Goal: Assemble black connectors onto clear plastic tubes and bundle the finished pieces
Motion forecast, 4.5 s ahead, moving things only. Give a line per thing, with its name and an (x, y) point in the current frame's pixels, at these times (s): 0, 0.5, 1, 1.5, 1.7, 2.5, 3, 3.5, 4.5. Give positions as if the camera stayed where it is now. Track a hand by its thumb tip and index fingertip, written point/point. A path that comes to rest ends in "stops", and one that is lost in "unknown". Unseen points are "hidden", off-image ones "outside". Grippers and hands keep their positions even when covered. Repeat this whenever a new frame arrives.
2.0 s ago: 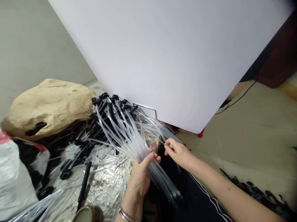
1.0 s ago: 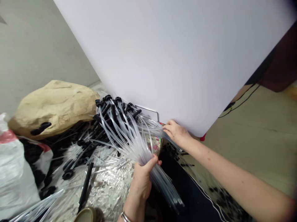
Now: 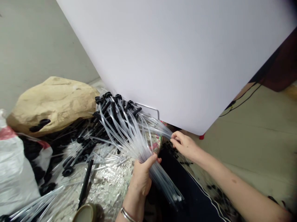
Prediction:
right hand: (172, 140)/(170, 140) (163, 161)/(159, 161) (169, 154)/(164, 157) (172, 142)/(166, 137) (171, 143)/(165, 138) (170, 143)/(165, 137) (167, 141)/(165, 139) (164, 157)/(164, 161) (167, 137)/(165, 135)

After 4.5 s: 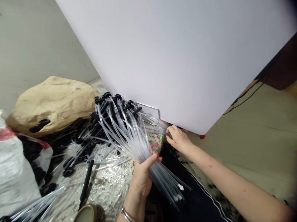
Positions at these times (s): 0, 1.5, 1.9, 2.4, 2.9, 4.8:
left hand: (157, 153)/(153, 146) (157, 154)/(157, 151) stops
right hand: (168, 137)/(166, 135) (170, 160)/(170, 167) (169, 139)/(166, 135) (169, 142)/(167, 146) (170, 139)/(168, 143) (172, 134)/(167, 132)

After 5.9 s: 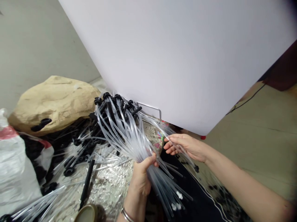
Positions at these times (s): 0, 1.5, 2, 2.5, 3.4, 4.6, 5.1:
right hand: (168, 138)/(165, 142) (173, 143)/(169, 139) (171, 137)/(171, 136) (170, 143)/(167, 140) (164, 153)/(161, 156) (171, 137)/(170, 135) (167, 145)/(164, 144)

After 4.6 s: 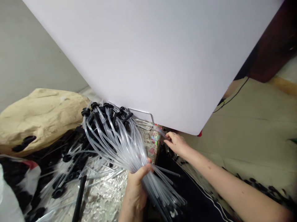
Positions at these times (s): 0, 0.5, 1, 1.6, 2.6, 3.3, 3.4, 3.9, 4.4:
right hand: (165, 141)/(165, 139) (162, 150)/(159, 149) (164, 149)/(163, 148) (164, 140)/(165, 143) (163, 160)/(156, 150) (162, 153)/(161, 152) (162, 153)/(162, 152) (160, 155)/(163, 152) (159, 154)/(154, 157)

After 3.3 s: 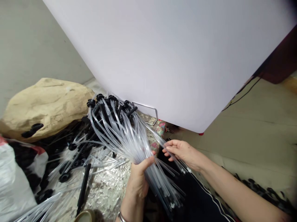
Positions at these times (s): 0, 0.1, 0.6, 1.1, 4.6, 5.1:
right hand: (165, 147)/(164, 147) (165, 147)/(165, 147) (164, 149)/(166, 147) (163, 148)/(157, 150) unknown

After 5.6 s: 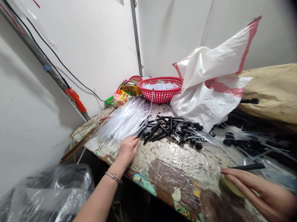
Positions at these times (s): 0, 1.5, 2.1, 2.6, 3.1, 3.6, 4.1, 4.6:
left hand: (138, 143)/(142, 139) (157, 167)/(162, 163) (167, 160)/(165, 150) (169, 157)/(166, 150) (173, 160)/(172, 160) (170, 155)/(173, 155) (174, 160)/(170, 153) (172, 160)/(170, 153)

